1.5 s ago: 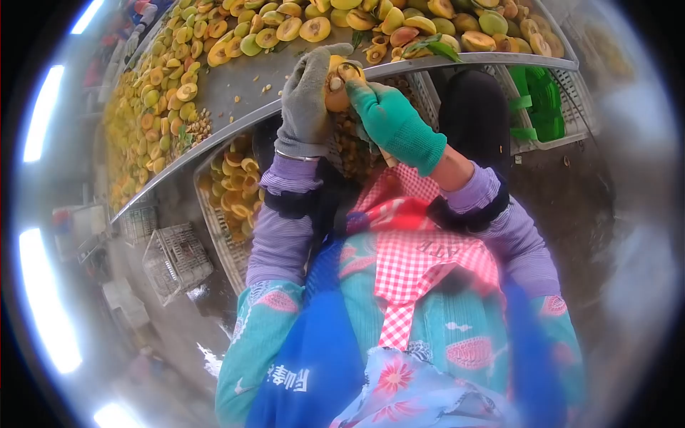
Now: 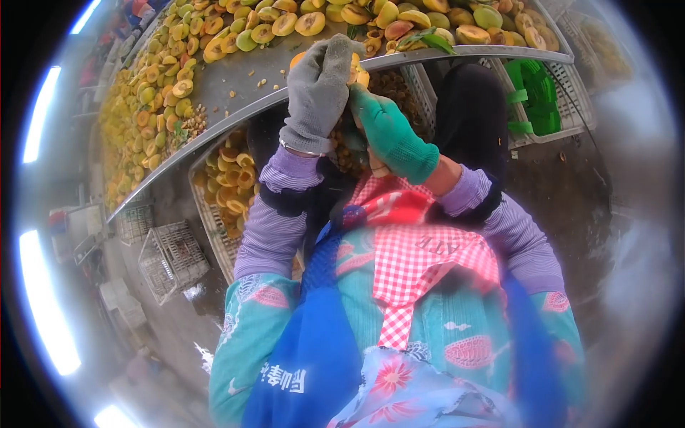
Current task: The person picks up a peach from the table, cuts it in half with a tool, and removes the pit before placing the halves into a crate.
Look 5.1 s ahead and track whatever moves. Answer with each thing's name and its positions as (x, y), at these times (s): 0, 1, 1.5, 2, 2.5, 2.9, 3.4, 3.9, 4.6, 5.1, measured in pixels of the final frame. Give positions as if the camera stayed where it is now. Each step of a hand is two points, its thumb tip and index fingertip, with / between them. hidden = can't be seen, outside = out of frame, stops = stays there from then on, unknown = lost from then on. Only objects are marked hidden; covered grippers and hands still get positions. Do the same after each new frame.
wooden-handled pitting tool: (366, 128) (313, 133) (369, 147) (324, 147) (341, 140) (349, 147) (352, 143) (345, 136) (321, 67) (319, 82)
white crate of pitted peaches: (227, 198) (227, 198) (227, 198) (227, 198) (248, 214) (237, 210) (227, 207) (244, 201) (218, 170) (218, 170)
peach half: (356, 73) (306, 79) hidden hidden hidden hidden hidden hidden hidden hidden
peach half: (296, 61) (296, 61) (296, 61) (296, 61) (296, 61) (296, 61) (296, 61) (296, 61) (304, 65) (311, 79)
left hand: (340, 41)/(358, 48) (273, 57)/(313, 59) (230, 146)/(220, 144) (237, 225)/(234, 222) (264, 279)/(269, 277) (255, 269)/(255, 274) (248, 264)/(249, 264) (247, 264)/(246, 269) (299, 52)/(303, 46) (303, 61)/(316, 51)
right hand: (353, 83)/(344, 120) (307, 92)/(297, 124) (356, 114)/(356, 140) (310, 120)/(315, 142) (327, 115)/(333, 138) (337, 116)/(337, 136) (340, 119)/(343, 140) (332, 112)/(337, 138) (324, 78)/(335, 87) (325, 82)/(330, 97)

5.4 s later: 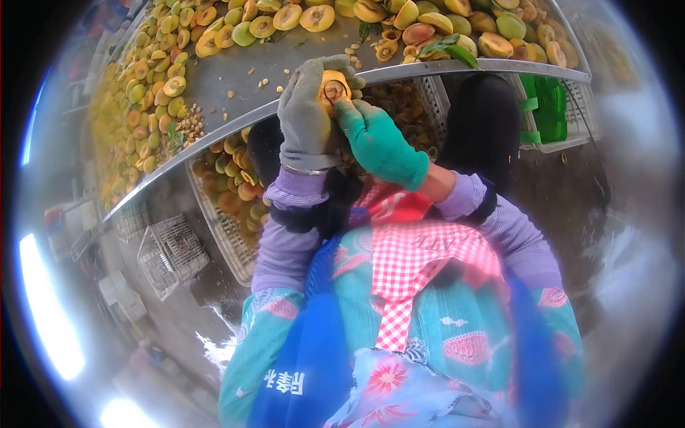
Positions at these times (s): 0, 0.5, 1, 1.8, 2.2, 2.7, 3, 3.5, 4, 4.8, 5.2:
wooden-handled pitting tool: (337, 97) (357, 131) (368, 138) (369, 163) (388, 132) (337, 77) (337, 87) (355, 93) (371, 140) (373, 181) (380, 136)
peach half: (334, 90) (343, 93) (356, 80) (286, 109) hidden hidden hidden hidden hidden hidden hidden
peach half: (318, 18) (318, 18) (318, 18) (318, 18) (318, 18) (318, 65) (331, 84) (356, 81) (362, 93) (245, 139) hidden
left hand: (314, 68)/(339, 62) (336, 64)/(364, 68) (343, 45)/(378, 71) (261, 95)/(286, 85) (309, 0)/outside (300, 38)/(332, 33) (334, 66)/(334, 51) (339, 57)/(355, 53) (346, 58)/(375, 76) (212, 123)/(253, 105) (278, 13)/(261, 15)
right hand: (338, 102)/(334, 119) (349, 100)/(340, 132) (361, 91)/(346, 125) (360, 124)/(346, 170) (383, 98)/(371, 123) (342, 86)/(353, 93) (345, 95)/(358, 103) (355, 97)/(354, 115) (358, 108)/(348, 130) (368, 141)/(365, 194) (376, 101)/(365, 130)

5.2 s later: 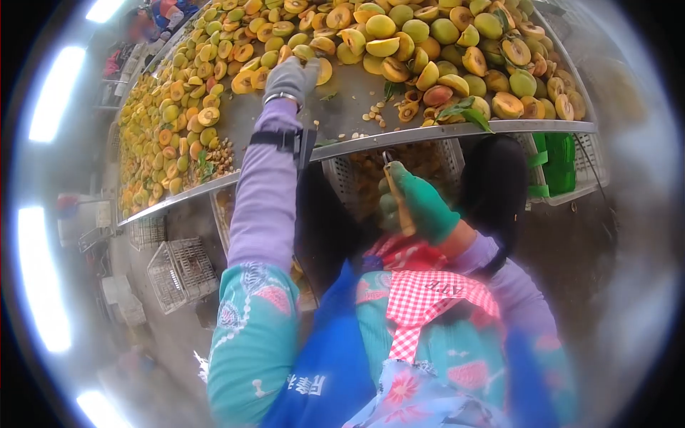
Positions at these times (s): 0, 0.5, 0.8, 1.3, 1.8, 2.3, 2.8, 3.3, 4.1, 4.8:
wooden-handled pitting tool: (397, 195) (354, 142) (366, 150) (376, 165) (393, 205) (400, 212) (405, 227) hidden hidden hidden
peach half: (320, 72) (348, 140) (363, 149) (382, 156) (395, 154) (403, 163) hidden hidden hidden hidden
heap of peach halves: (439, 48) (439, 48) (439, 48) (439, 48) (439, 48) (439, 48) (439, 48) (439, 48) (467, 2) (363, 62)
left hand: (312, 65)/(296, 64) (331, 108)/(354, 104) (339, 112)/(369, 115) (381, 114)/(392, 131) (393, 117)/(404, 135) (387, 118)/(412, 136) (256, 210)/(247, 212) (256, 63)/(249, 67) outside (303, 32)/(303, 28)
right hand: (396, 163)/(384, 188) (357, 146)/(366, 153) (366, 156)/(374, 163) (373, 167)/(367, 179) (384, 168)/(375, 196) (397, 167)/(387, 200) (392, 190)/(388, 215) outside outside outside

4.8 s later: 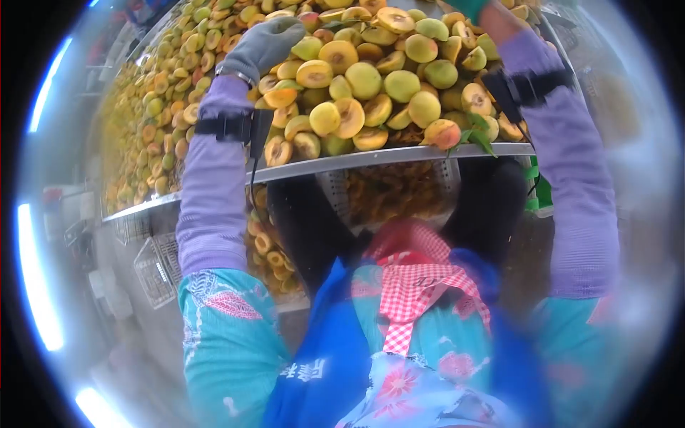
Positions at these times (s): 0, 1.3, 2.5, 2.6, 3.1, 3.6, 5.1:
wooden-handled pitting tool: hidden (368, 183) (385, 194) (385, 191) (399, 242) (412, 244) (375, 179)
heap of peach halves: (369, 75) (383, 85) stops
peach half: hidden (360, 186) (378, 190) (379, 189) (394, 187) (414, 181) hidden
peach half: hidden (279, 151) (279, 151) (279, 151) (279, 151) (279, 151) (265, 145)
left hand: (301, 31)/(301, 25) (355, 170)/(376, 158) (373, 165)/(395, 167) (367, 159)/(395, 163) (395, 157)/(410, 176) (435, 148)/(427, 181) (275, 144)/(266, 124)
right hand: outside (372, 194)/(377, 196) (387, 204)/(372, 207) (388, 201)/(376, 203) (393, 203)/(378, 218) (414, 192)/(400, 229) (369, 184)/(370, 178)

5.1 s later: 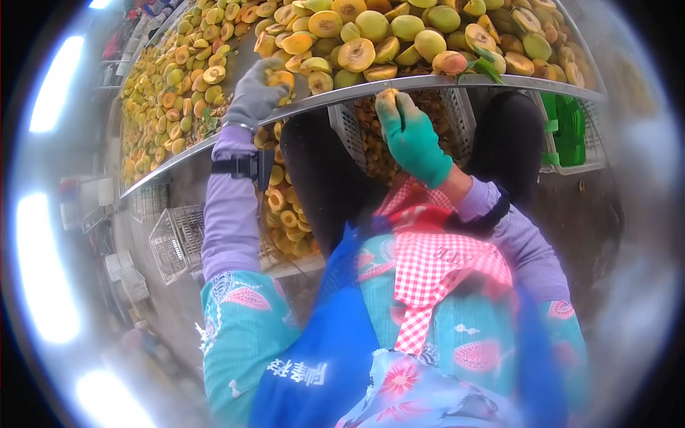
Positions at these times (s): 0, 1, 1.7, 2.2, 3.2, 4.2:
wooden-handled pitting tool: (387, 102) (380, 118) (407, 162) (367, 169) (335, 100) (377, 111)
peach half: (280, 85) (375, 105) (404, 105) (355, 112) hidden hidden
peach half: (320, 82) (320, 82) (320, 82) (320, 82) (324, 90) (368, 102)
left hand: (289, 81)/(282, 66) (359, 80)/(380, 77) (395, 68)/(418, 92) (316, 89)/(357, 92) (318, 77)/(326, 65) (353, 82)/(372, 78)
right hand: (380, 102)/(382, 104) (385, 117)/(374, 139) (401, 115)/(391, 145) (359, 134)/(349, 174) (341, 103)/(350, 117) (381, 117)/(380, 129)

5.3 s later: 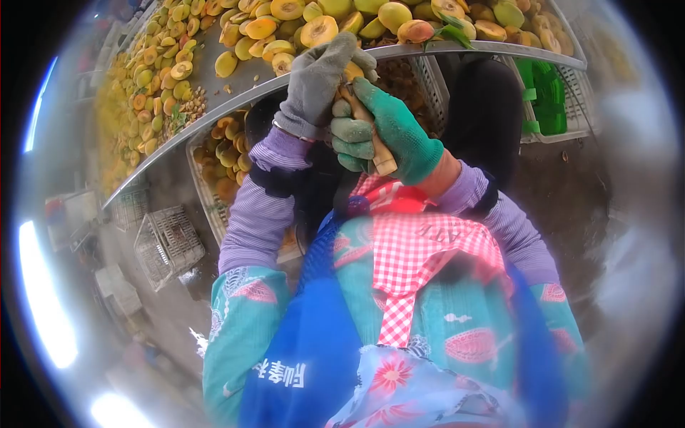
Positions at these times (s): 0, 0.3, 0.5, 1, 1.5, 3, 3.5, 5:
wooden-handled pitting tool: (365, 123) (369, 119) (352, 128) (380, 129) (308, 76) (373, 114) (368, 119) (330, 79)
peach half: (283, 64) (283, 64) (283, 64) (283, 64) (279, 59) (355, 59) (346, 66) hidden
peach half: hidden hidden hidden hidden hidden (287, 41) (287, 41) (319, 72)
left hand: (346, 34)/(369, 64) (352, 26)/(376, 58) (332, 32)/(360, 63) (211, 113)/(223, 115) (285, 44)/(283, 44) (351, 20)/(379, 52) (327, 30)/(364, 50) (296, 58)/(312, 50)
right hand: (355, 80)/(342, 114) (362, 71)/(351, 102) (341, 82)/(332, 116) (367, 104)/(360, 127) (307, 78)/(318, 85) (363, 66)/(349, 98) (351, 76)/(346, 108) (332, 87)/(343, 103)

